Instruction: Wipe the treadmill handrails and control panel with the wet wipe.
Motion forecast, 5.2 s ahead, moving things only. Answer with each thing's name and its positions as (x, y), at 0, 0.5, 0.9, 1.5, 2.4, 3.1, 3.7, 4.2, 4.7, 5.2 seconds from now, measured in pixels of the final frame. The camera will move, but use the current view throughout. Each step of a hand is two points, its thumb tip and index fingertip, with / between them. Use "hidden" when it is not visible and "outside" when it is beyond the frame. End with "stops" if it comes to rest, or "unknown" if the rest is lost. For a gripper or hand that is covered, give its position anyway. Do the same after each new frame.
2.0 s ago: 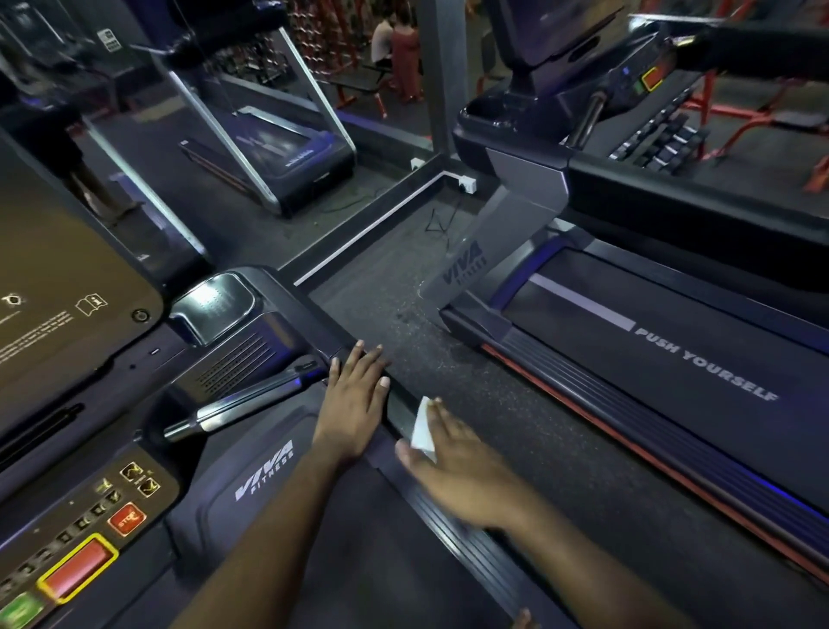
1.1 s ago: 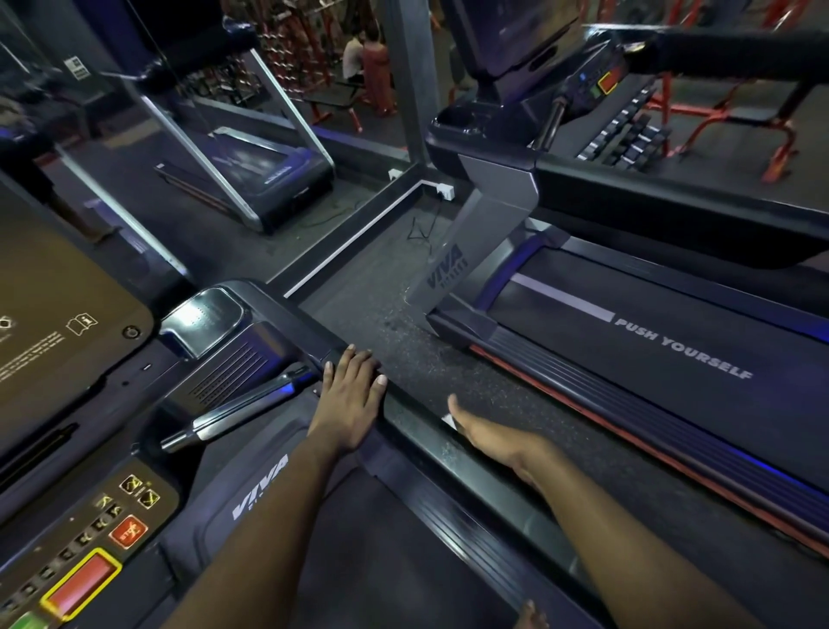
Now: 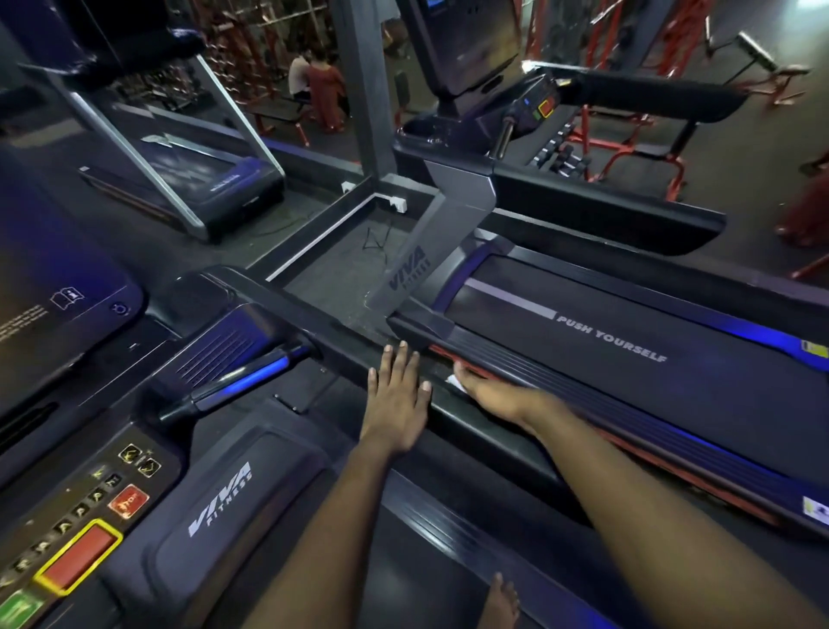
white wet wipe: (455, 381) (494, 408) (482, 404) (546, 433) (577, 445) (590, 501) (590, 468) (589, 442) (523, 502) (618, 524)
left hand: (422, 378)/(412, 349) (424, 380)/(411, 350) (423, 379)/(407, 348) (462, 406)/(433, 373) (462, 404)/(433, 373) (486, 413)/(459, 379) (510, 432)/(496, 396) (487, 453)/(504, 426) (492, 511)/(497, 534) (670, 522)/(583, 504)
right hand: (449, 359)/(456, 375) (486, 377)/(491, 396) (471, 419)/(480, 390) (551, 406)/(522, 420) (590, 414)/(541, 428) (576, 545)/(593, 466) (575, 439)/(575, 475) (598, 448)/(591, 428) (571, 455)/(564, 439) (591, 438)/(551, 453)

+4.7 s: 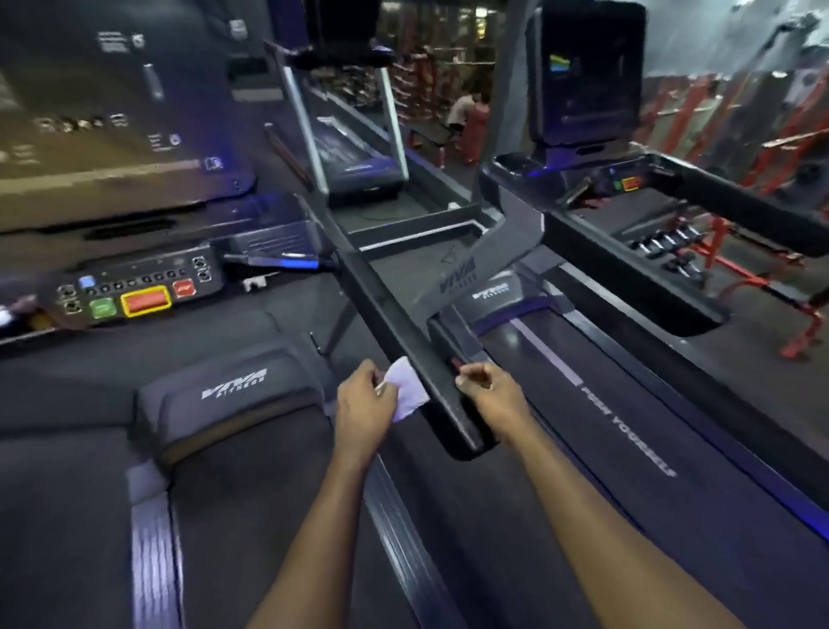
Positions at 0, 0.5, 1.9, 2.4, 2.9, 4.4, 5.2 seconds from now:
white wet wipe: (404, 388) (456, 425) (425, 405) (421, 402) (438, 400) (415, 396) (410, 374)
left hand: (381, 383)/(374, 394) (488, 433)/(443, 410) (445, 410)/(419, 399) (440, 402)/(421, 396) (464, 414)/(430, 392) (432, 402)/(411, 390) (434, 383)/(407, 366)
right hand: (456, 381)/(460, 375) (476, 376)/(450, 387) (457, 394)/(444, 394) (458, 394)/(448, 391) (459, 392)/(444, 390) (459, 393)/(445, 396) (447, 363)/(443, 403)

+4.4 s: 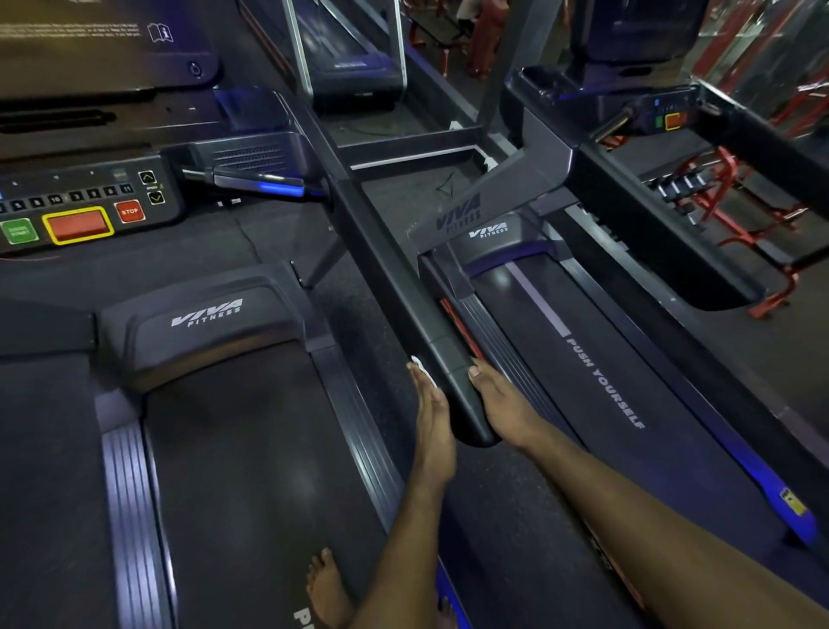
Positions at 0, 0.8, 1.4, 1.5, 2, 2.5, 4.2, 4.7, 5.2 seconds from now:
white wet wipe: (421, 370) (418, 344) (401, 316) (377, 276) (374, 288) (368, 263) hidden hidden (359, 232)
left hand: (444, 383)/(415, 358) (448, 360)/(413, 332) (419, 328)/(394, 308) (390, 284)/(371, 273) (391, 298)/(372, 286) (389, 271)/(365, 255) unknown
right hand: (470, 367)/(452, 366) (459, 330)/(449, 374) (434, 289)/(435, 331) (435, 290)/(436, 336) (437, 290)/(437, 336) (436, 291)/(435, 337) (415, 240)/(416, 277) stops

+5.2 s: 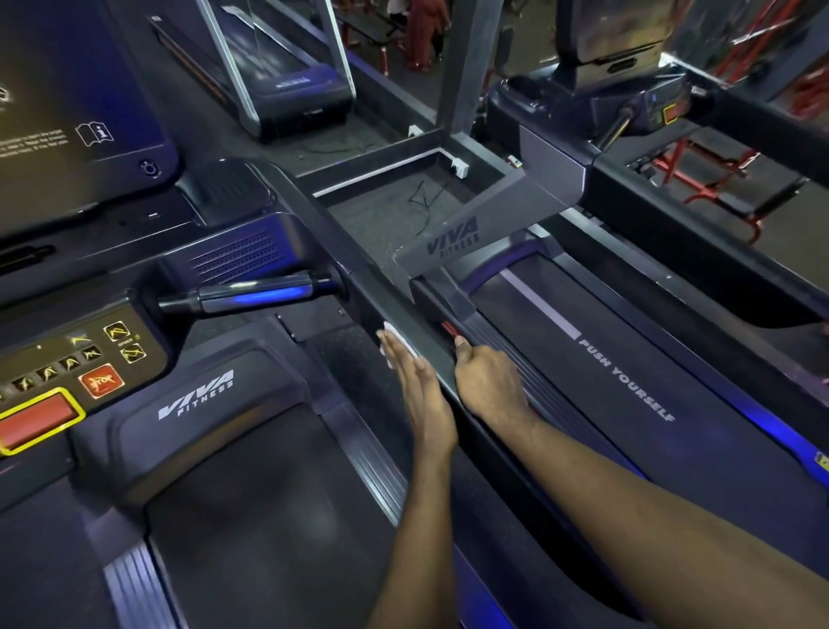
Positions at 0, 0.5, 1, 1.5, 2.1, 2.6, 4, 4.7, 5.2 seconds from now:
white wet wipe: (398, 338) (414, 324) (442, 357) (631, 556) (628, 597) (636, 598) hidden hidden hidden
left hand: (420, 353)/(393, 338) (436, 328)/(442, 317) (421, 291)/(443, 289) (513, 417)/(503, 409) (510, 416)/(500, 404) (510, 417)/(499, 408) (461, 380)/(481, 364) (381, 304)/(414, 293) (355, 272)/(385, 267)
right hand: (463, 335)/(467, 378) (497, 333)/(482, 338) (416, 380)/(429, 341) (585, 528)/(641, 541) (680, 597)/(634, 555) outside/(650, 570) unknown

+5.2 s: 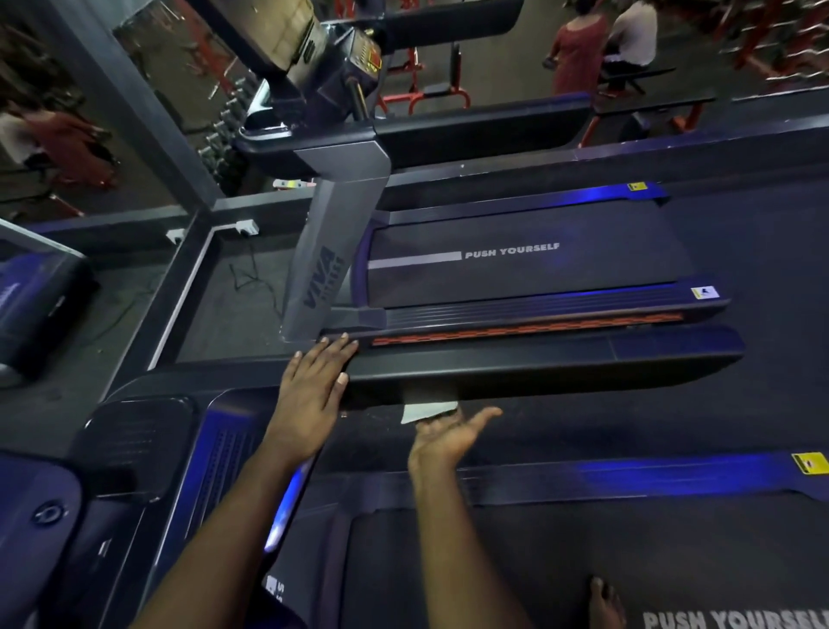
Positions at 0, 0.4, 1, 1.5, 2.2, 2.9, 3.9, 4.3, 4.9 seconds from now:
white wet wipe: hidden hidden (321, 368) (302, 391) (305, 363) (277, 364) (107, 398) (212, 369) (70, 448)
left hand: (341, 373)/(352, 344) (340, 371)/(353, 343) (223, 406)/(222, 383) (215, 426)/(179, 402) (218, 416)/(183, 405) (194, 419)/(184, 400) (128, 432)/(87, 435) (129, 431)/(85, 435) (124, 432)/(78, 434)

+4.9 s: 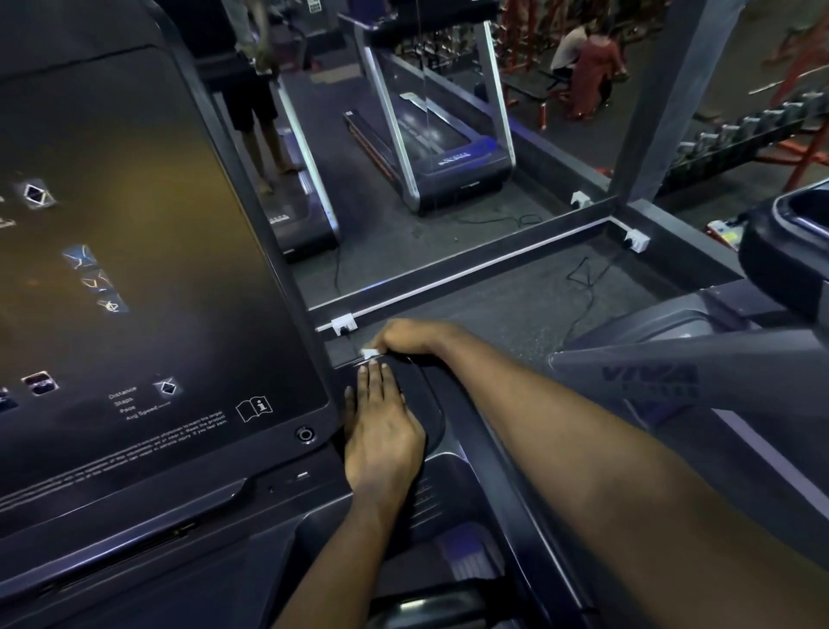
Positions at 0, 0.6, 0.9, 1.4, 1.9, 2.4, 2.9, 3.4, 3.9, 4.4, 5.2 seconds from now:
white wet wipe: (369, 353) (379, 345) (383, 342) (443, 349) (490, 408) (501, 429) (534, 482) (553, 515) (547, 511) (495, 468) (420, 402)
left hand: (392, 397)/(377, 361) (393, 396)/(377, 362) (395, 395)/(379, 360) (395, 397)/(379, 361) (397, 399)/(380, 364) (404, 395)/(380, 363) (454, 411)/(426, 366) (456, 413)/(425, 368) (453, 412)/(425, 371) (415, 413)/(420, 372) (322, 400)/(322, 340)
right hand: (371, 353)/(376, 363) (347, 362)/(354, 368) (389, 344)/(394, 360) (446, 355)/(432, 371) (492, 417)/(473, 430) (502, 419)/(468, 458) (555, 462)/(509, 461) (569, 493)/(528, 489) (548, 488)/(529, 487) (507, 507)/(490, 447) (381, 437)/(405, 383)

